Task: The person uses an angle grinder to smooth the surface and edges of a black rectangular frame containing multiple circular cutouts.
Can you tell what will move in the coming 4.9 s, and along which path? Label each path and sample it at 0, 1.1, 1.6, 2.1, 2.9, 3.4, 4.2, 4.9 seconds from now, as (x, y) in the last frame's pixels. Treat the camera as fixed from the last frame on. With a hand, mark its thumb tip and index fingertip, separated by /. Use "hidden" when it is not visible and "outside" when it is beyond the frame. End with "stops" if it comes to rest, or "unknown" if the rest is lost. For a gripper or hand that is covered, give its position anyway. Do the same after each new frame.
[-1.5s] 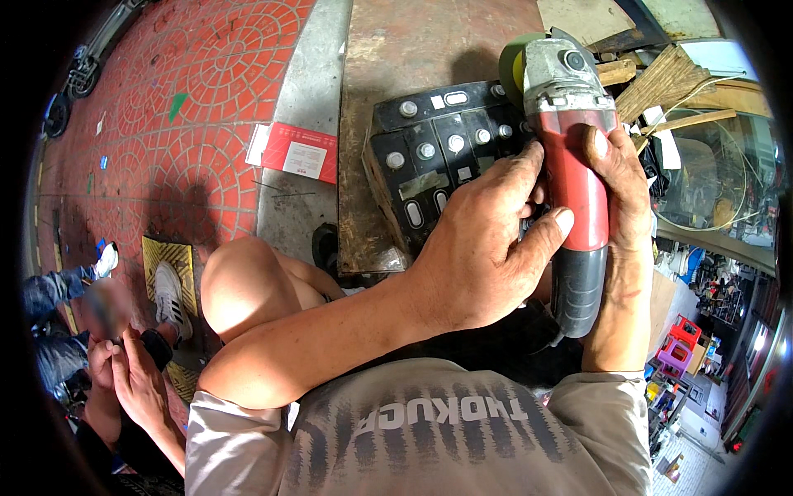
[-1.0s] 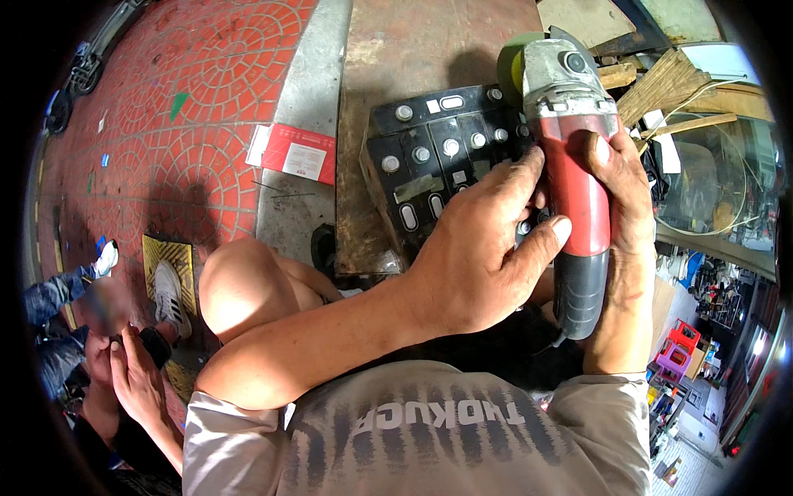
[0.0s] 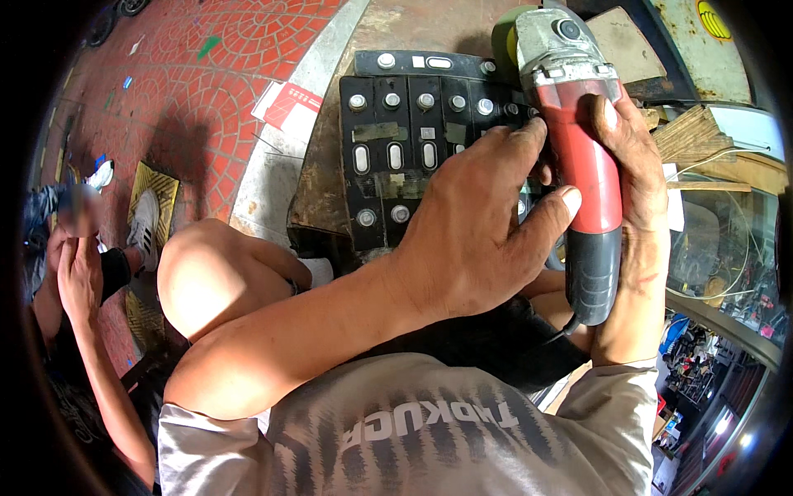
red and black angle grinder: (581, 157) (578, 140) (576, 141) stops
right hand: (605, 106)/(562, 52) (595, 91)/(555, 43) (596, 96)/(553, 45) (595, 95)/(552, 42) (596, 100)/(554, 45) (599, 103)/(555, 45) (592, 105)/(554, 43) (592, 104)/(552, 42)

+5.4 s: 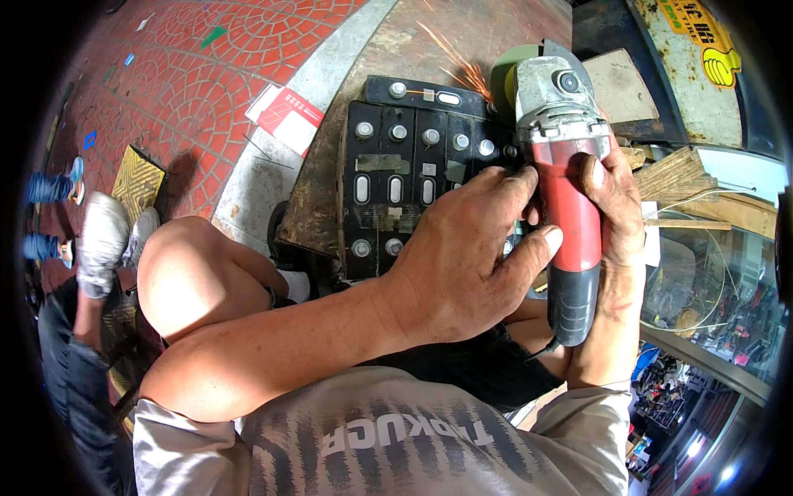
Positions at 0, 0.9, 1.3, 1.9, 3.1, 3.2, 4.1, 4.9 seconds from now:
left hand: (550, 240)/(541, 176) (546, 238)/(543, 166) (543, 242)/(543, 168) (543, 238)/(539, 167) (548, 218)/(539, 203) (548, 219)/(537, 205) (537, 225)/(543, 190) (535, 223)/(543, 177)
right hand: (595, 165)/(561, 91) (596, 156)/(561, 90) (596, 162)/(562, 90) (594, 158)/(559, 90) (597, 157)/(562, 107) stops

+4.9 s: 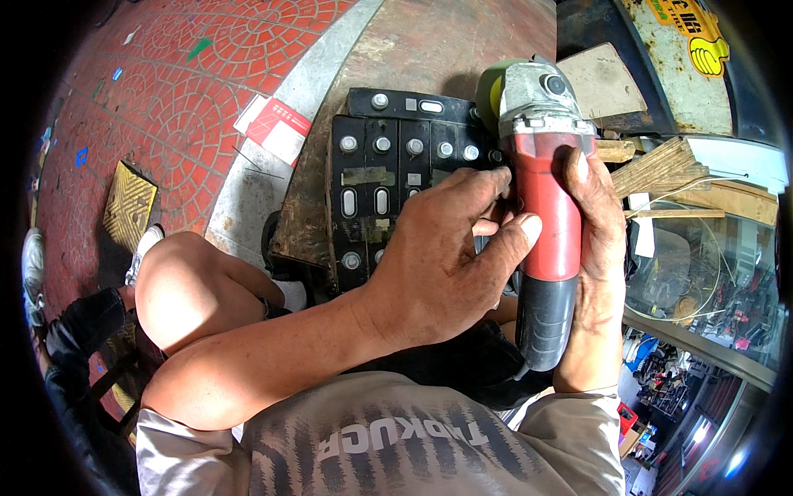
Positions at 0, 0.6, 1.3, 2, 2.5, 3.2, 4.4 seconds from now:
left hand: (521, 227)/(528, 180) (533, 229)/(522, 200) (535, 230)/(519, 205) (524, 230)/(523, 188) (534, 230)/(516, 204) (533, 231)/(517, 207) (533, 235)/(525, 200)
right hand: (575, 156)/(543, 106) (575, 150)/(540, 104) (587, 145)/(535, 127) (585, 147)/(539, 125) (582, 147)/(540, 121) (572, 157)/(543, 100) (577, 157)/(547, 99)

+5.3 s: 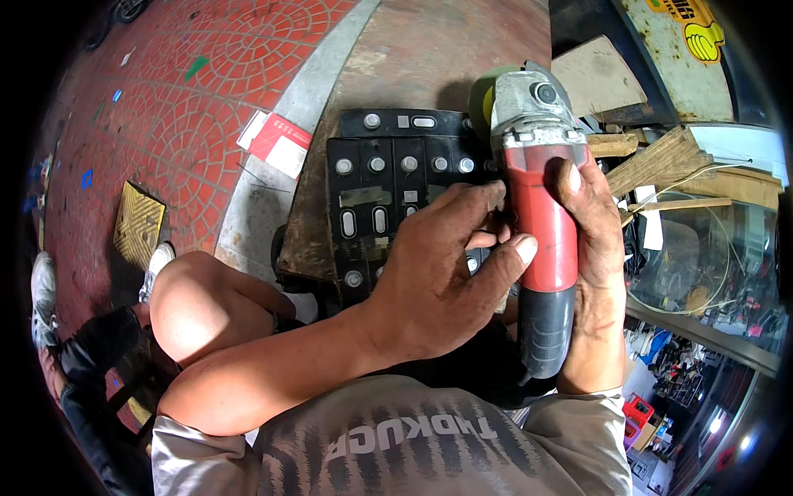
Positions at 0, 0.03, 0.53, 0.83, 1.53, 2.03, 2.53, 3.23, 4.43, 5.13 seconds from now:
red and black angle grinder: (544, 212) (543, 212) (545, 214) (543, 212) (547, 229) (543, 228) (540, 229) (542, 220) (540, 212) (543, 206)
left hand: (527, 245)/(518, 210) (527, 244)/(518, 210) (528, 247)/(519, 207) (526, 245)/(518, 204) (532, 248)/(519, 215) (522, 242)/(521, 208) (525, 238)/(511, 216) (528, 234)/(510, 203) (526, 233)/(510, 195) (524, 232)/(510, 177)
right hand: (571, 166)/(536, 107) (571, 166)/(536, 107) (574, 170)/(540, 105) (570, 167)/(538, 104) (578, 189)/(551, 126) (571, 184)/(547, 120) (567, 190)/(544, 117) (574, 164)/(540, 123) (569, 160)/(539, 113) (569, 156)/(541, 102)

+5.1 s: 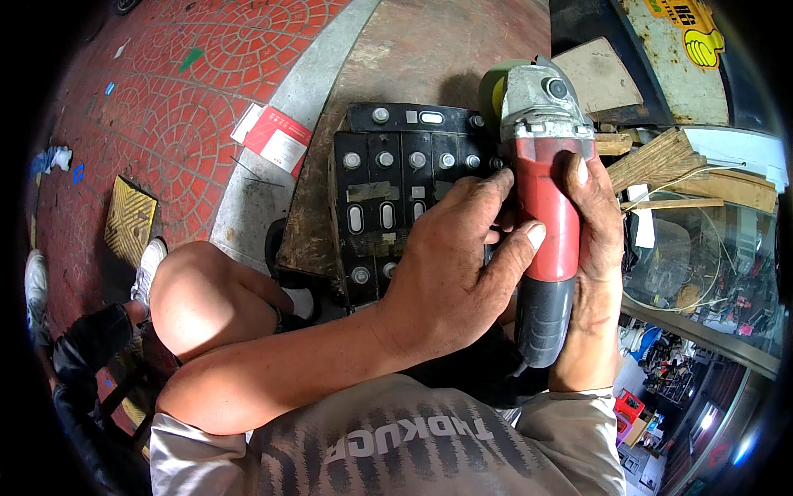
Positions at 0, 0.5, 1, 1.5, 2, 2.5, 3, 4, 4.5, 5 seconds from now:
red and black angle grinder: (549, 205) (548, 199) (547, 200) (549, 205) (547, 209) (551, 216) (545, 222) stops
left hand: (530, 230)/(516, 175) (529, 231)/(513, 168) (528, 235)/(512, 170) (531, 238)/(512, 174) (529, 244)/(513, 172) (536, 249)/(518, 184) (525, 246)/(524, 192) (532, 247)/(517, 196) (532, 245)/(515, 194) (523, 240)/(514, 188)
right hand: (578, 157)/(547, 103) (577, 156)/(544, 106) (575, 158)/(542, 102) (578, 168)/(546, 108) (578, 167)/(546, 105) (582, 173)/(550, 115) (578, 182)/(551, 114) (580, 168)/(542, 128) (580, 173)/(546, 120) (580, 164)/(543, 127)

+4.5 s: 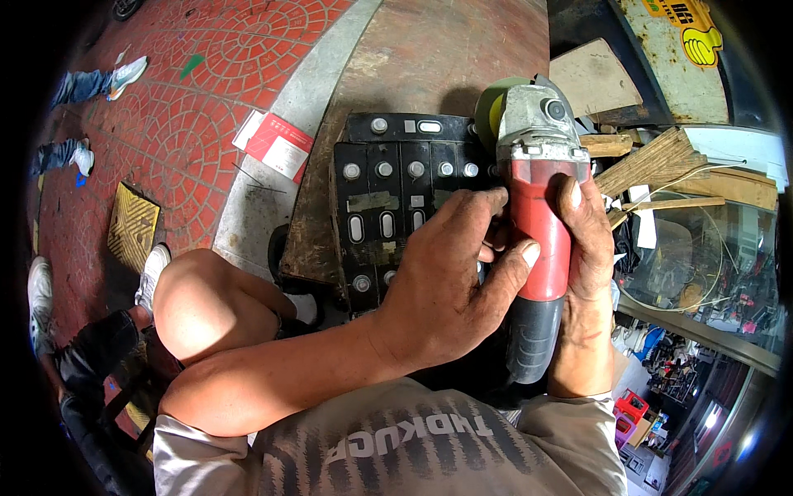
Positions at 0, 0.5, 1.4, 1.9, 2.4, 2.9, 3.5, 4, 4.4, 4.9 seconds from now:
left hand: (529, 251)/(512, 200) (520, 246)/(511, 195) (529, 247)/(512, 194) (527, 245)/(510, 195) (530, 252)/(511, 196) (528, 252)/(514, 188) (530, 254)/(511, 193) (526, 252)/(513, 181) (533, 260)/(509, 187) (528, 261)/(522, 185)

